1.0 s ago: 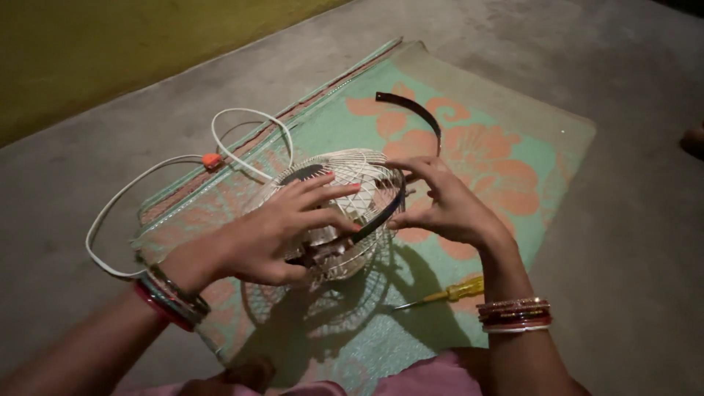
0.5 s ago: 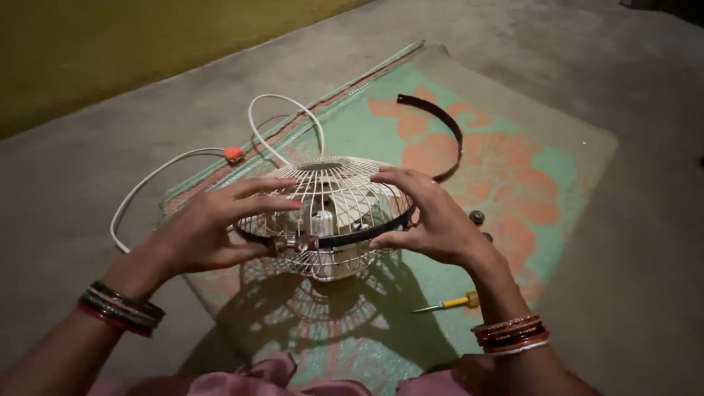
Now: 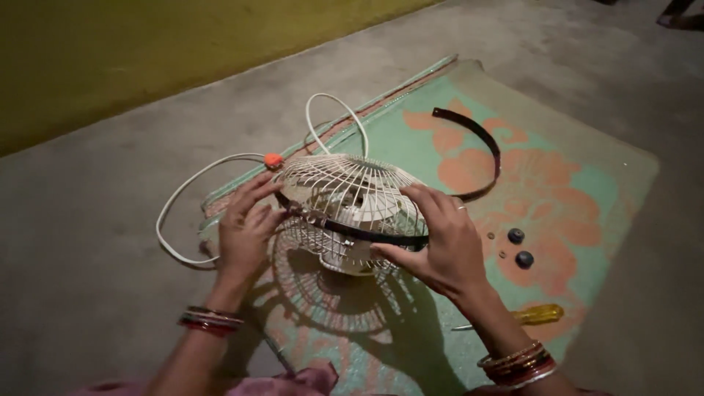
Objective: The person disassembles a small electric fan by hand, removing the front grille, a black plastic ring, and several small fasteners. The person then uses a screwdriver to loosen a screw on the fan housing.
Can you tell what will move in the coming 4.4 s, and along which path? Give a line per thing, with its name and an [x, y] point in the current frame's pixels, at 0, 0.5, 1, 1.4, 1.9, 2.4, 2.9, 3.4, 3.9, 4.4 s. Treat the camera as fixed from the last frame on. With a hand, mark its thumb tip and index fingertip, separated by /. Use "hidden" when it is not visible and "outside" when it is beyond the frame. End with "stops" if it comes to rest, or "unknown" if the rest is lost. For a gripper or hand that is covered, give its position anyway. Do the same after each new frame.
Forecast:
small white wire-cage electric fan: [352, 213] [354, 208] [358, 197] [372, 203] [385, 203] [391, 203] [387, 210] [383, 211] [381, 224] [391, 219]
yellow-handled screwdriver: [519, 319] [519, 319] [519, 319] [519, 319] [519, 319] [519, 319] [503, 341] [494, 333] [554, 287] [560, 279]
left hand: [284, 211]/[278, 183] [303, 203]/[277, 207] [308, 181]/[311, 189] [329, 147]/[352, 156] [419, 172]/[323, 130] [421, 189]/[343, 129] [391, 200]/[331, 142] [373, 191]/[333, 142] [389, 211]/[350, 140] [420, 202]/[361, 135]
right hand: [376, 247]/[406, 190] [380, 223]/[422, 179] [383, 213]/[431, 183] [402, 220]/[438, 200] [430, 235]/[444, 209] [480, 308]/[477, 287] [491, 312]/[497, 304] [479, 306]/[487, 300] [488, 252]/[476, 249] [502, 204]/[483, 218]

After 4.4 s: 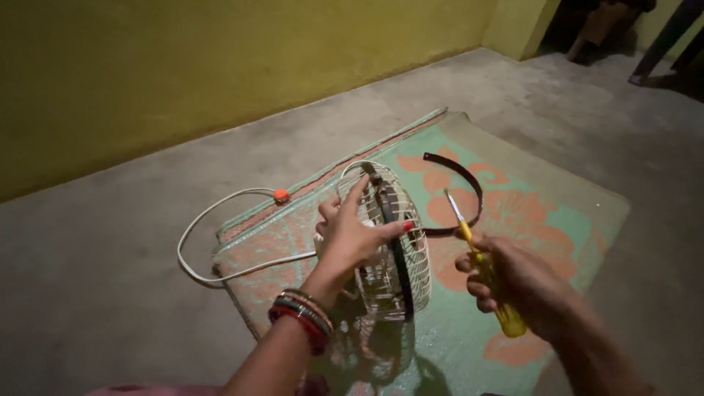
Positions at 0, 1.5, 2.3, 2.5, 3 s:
small white wire-cage electric fan: [385, 244] [397, 224] [389, 216] stops
yellow-handled screwdriver: [483, 264] [442, 128] [431, 87] stops
left hand: [409, 230]/[362, 177] [413, 174]/[383, 143] [409, 157]/[390, 149] [412, 154]/[389, 147] [415, 151]/[392, 146]
right hand: [475, 233]/[462, 245] [438, 170]/[431, 157] [441, 152]/[440, 148] [441, 148]/[440, 145] [445, 146]/[444, 141]

